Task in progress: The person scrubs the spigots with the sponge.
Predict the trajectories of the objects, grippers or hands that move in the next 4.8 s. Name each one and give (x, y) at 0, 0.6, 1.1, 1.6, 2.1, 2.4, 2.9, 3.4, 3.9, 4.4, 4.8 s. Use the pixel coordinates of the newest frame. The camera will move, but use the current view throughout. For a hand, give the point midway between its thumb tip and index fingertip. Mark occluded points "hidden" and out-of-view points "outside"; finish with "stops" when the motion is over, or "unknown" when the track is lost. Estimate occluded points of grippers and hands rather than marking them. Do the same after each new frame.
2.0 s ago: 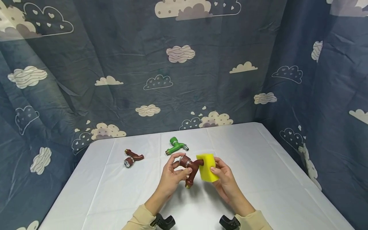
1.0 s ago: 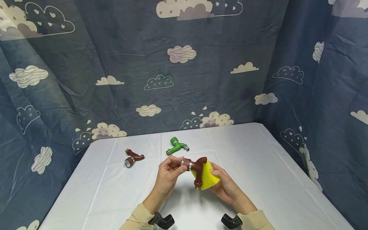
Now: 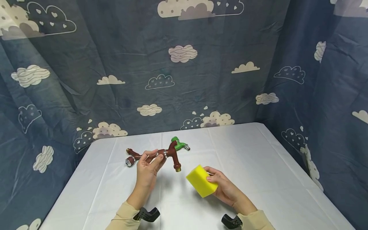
brown spigot: (170, 153) (159, 158) (157, 164) (155, 167) (155, 168) stops
left hand: (166, 153) (156, 159) (156, 168) (154, 171) (154, 173) (156, 171) (157, 173) (156, 171) (152, 164) (145, 156) (139, 153)

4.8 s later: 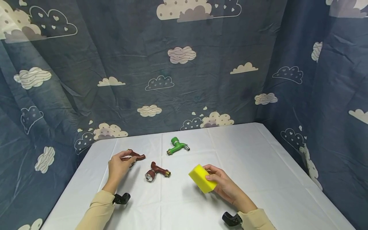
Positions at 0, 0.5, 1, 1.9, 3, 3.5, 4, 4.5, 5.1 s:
yellow sponge: (202, 179) (202, 179) (202, 179) (202, 179) (210, 169) (202, 171) (200, 174) (202, 173) (208, 167)
brown spigot: (135, 157) (135, 157) (135, 157) (132, 157) (165, 156) (188, 171) (190, 167) (190, 164) (197, 181)
left hand: (139, 153) (137, 154) (137, 158) (134, 158) (164, 157) (189, 168) (197, 167) (193, 164) (198, 173)

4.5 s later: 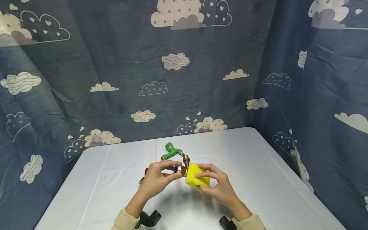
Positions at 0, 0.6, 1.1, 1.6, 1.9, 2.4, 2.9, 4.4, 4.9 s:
yellow sponge: (197, 177) (203, 171) (205, 173) (207, 174) (202, 181) (202, 175) (202, 173) (199, 173) (194, 178)
brown spigot: (185, 169) (193, 185) (195, 188) (200, 178) (195, 168) (188, 159) (184, 157) (181, 166) (182, 176)
left hand: (188, 169) (193, 178) (192, 180) (193, 175) (189, 169) (185, 165) (184, 164) (181, 162) (184, 168)
right hand: (203, 180) (208, 174) (211, 168) (211, 166) (207, 169) (209, 166) (208, 168) (203, 178) (199, 182)

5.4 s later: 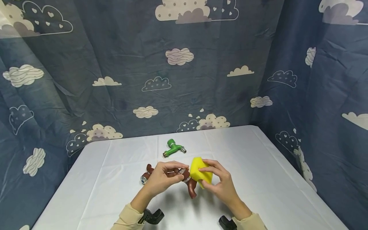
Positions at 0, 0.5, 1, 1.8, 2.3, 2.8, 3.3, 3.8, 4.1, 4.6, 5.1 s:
yellow sponge: (201, 171) (201, 170) (204, 170) (207, 167) (206, 168) (202, 177) stops
brown spigot: (190, 181) (191, 183) (191, 187) (201, 185) (202, 179) (197, 168) (190, 159) (187, 157) (183, 154) (182, 156) (181, 157)
left hand: (191, 171) (193, 173) (193, 175) (195, 177) (196, 176) (190, 168) (185, 161) (183, 159) stops
right hand: (205, 175) (206, 172) (209, 168) (216, 160) (214, 161) (208, 164) (208, 168) stops

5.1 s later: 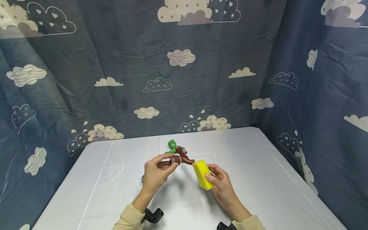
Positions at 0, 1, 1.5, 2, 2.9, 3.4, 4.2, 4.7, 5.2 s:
yellow sponge: (203, 175) (195, 179) (197, 176) (202, 171) (209, 170) stops
brown spigot: (182, 158) (186, 167) (187, 170) (192, 183) (194, 188) (194, 180) (199, 177) (200, 174) (198, 172)
left hand: (182, 159) (190, 169) (190, 172) (193, 178) (191, 183) (189, 175) (195, 174) stops
right hand: (209, 170) (199, 180) (202, 178) (206, 173) (217, 164) (217, 163) (216, 165) (214, 164) (213, 165)

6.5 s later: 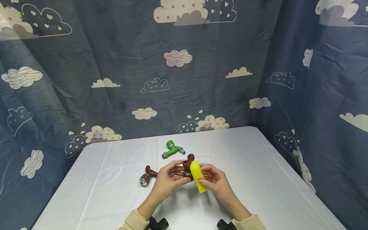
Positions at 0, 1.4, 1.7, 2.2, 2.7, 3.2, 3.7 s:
yellow sponge: (198, 176) (197, 174) (199, 174) (206, 166) (204, 169) (202, 173) (203, 176)
brown spigot: (189, 166) (189, 174) (188, 174) (189, 179) (189, 177) (188, 174) (188, 174)
right hand: (203, 174) (203, 178) (204, 176) (210, 169) (209, 166) (206, 170) (208, 169)

